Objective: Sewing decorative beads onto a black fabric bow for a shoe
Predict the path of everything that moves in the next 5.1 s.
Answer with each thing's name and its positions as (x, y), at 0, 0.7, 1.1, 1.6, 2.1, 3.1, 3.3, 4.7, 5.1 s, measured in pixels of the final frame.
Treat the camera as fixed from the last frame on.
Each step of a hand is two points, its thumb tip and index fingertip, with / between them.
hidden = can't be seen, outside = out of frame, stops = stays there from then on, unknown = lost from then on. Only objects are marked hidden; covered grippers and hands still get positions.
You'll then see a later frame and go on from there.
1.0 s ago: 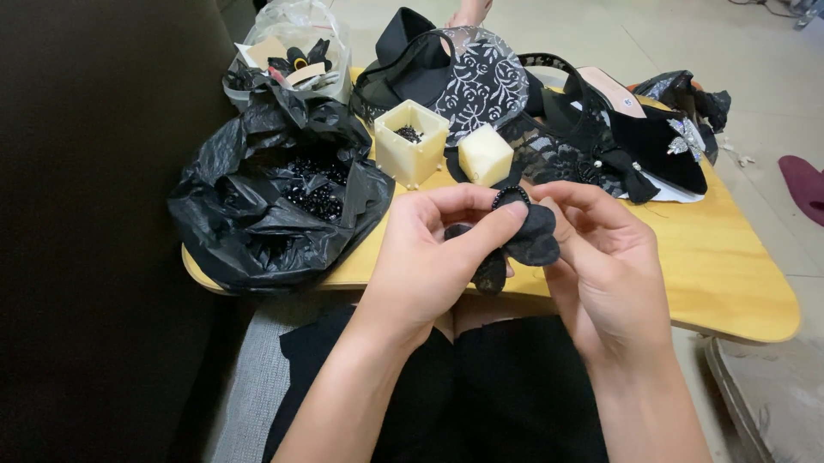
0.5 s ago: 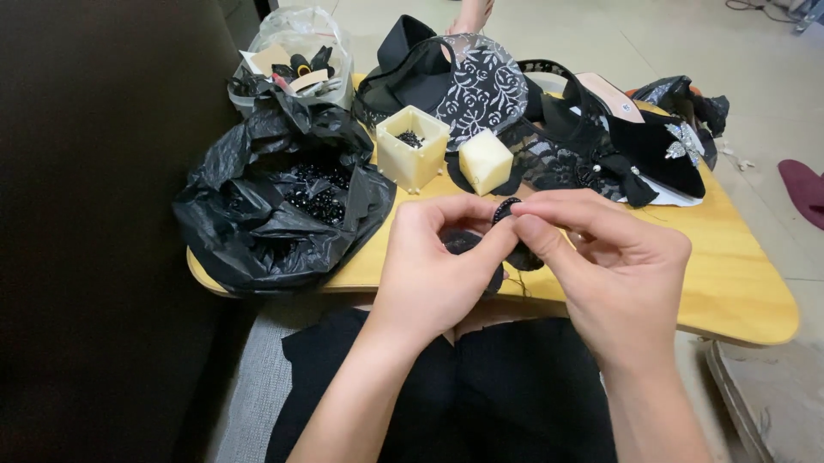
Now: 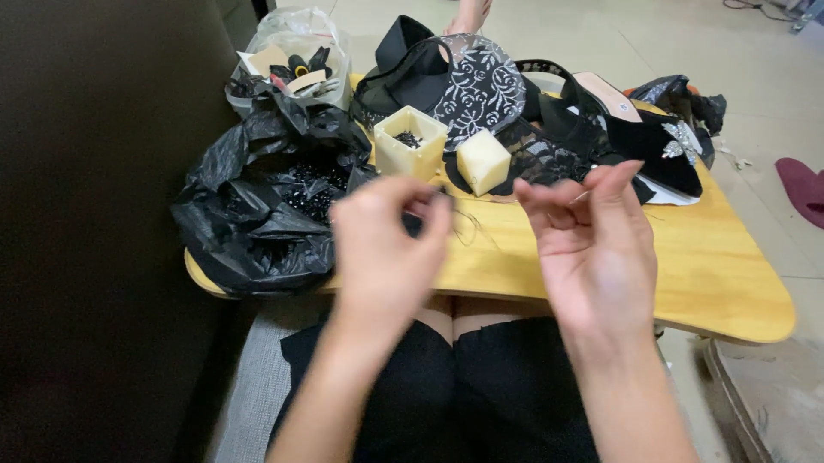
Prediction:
black lace fabric bow: (425, 213) (385, 191) (463, 231) (474, 226) (474, 228) (450, 210) (452, 215) (440, 246) (440, 246)
sewing needle with black thread: (579, 197) (470, 188) (503, 189) (543, 190) (544, 190) (570, 216) (574, 214) (453, 177) (352, 211)
left hand: (436, 204)/(436, 196) (382, 172)/(380, 163) (380, 162)/(435, 188) (446, 201)/(461, 209) (439, 196)/(462, 214) (436, 193)/(430, 195) (438, 197)/(432, 199) (326, 224)/(317, 210) (352, 250)/(333, 244)
right hand: (634, 170)/(595, 178) (478, 204)/(473, 181) (501, 205)/(490, 214) (514, 203)/(503, 208) (517, 203)/(506, 208) (580, 210)/(565, 228) (587, 208)/(571, 230) (459, 180)/(443, 184) (360, 215)/(357, 232)

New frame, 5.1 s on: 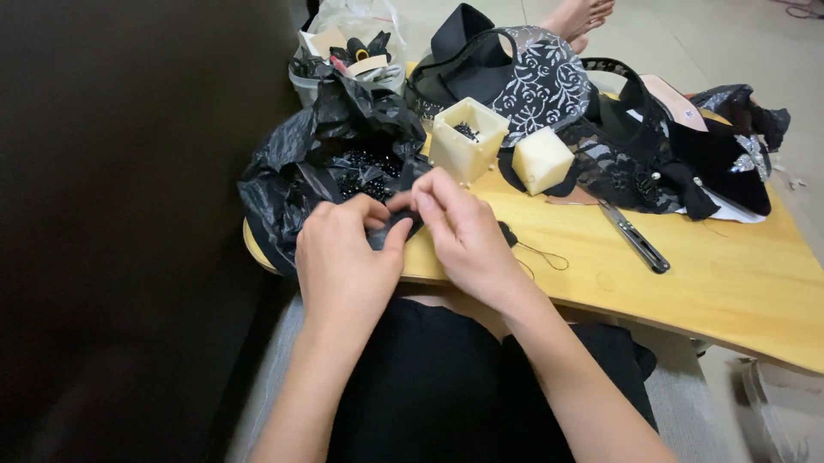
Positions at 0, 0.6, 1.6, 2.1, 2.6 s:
sewing needle with black thread: (412, 190) (422, 185) (423, 192) (396, 162) (398, 164)
black plastic bag of beads: (337, 172) (315, 174) (345, 172) (339, 165) (339, 165)
left hand: (403, 230)/(384, 223) (342, 215)/(328, 211) (370, 181)/(360, 186) (396, 163)/(396, 155) (380, 159)/(392, 154)
right hand: (421, 195)/(414, 212) (430, 195)/(421, 206) (432, 203)/(425, 209) (403, 171)/(398, 171) (411, 175)/(407, 174)

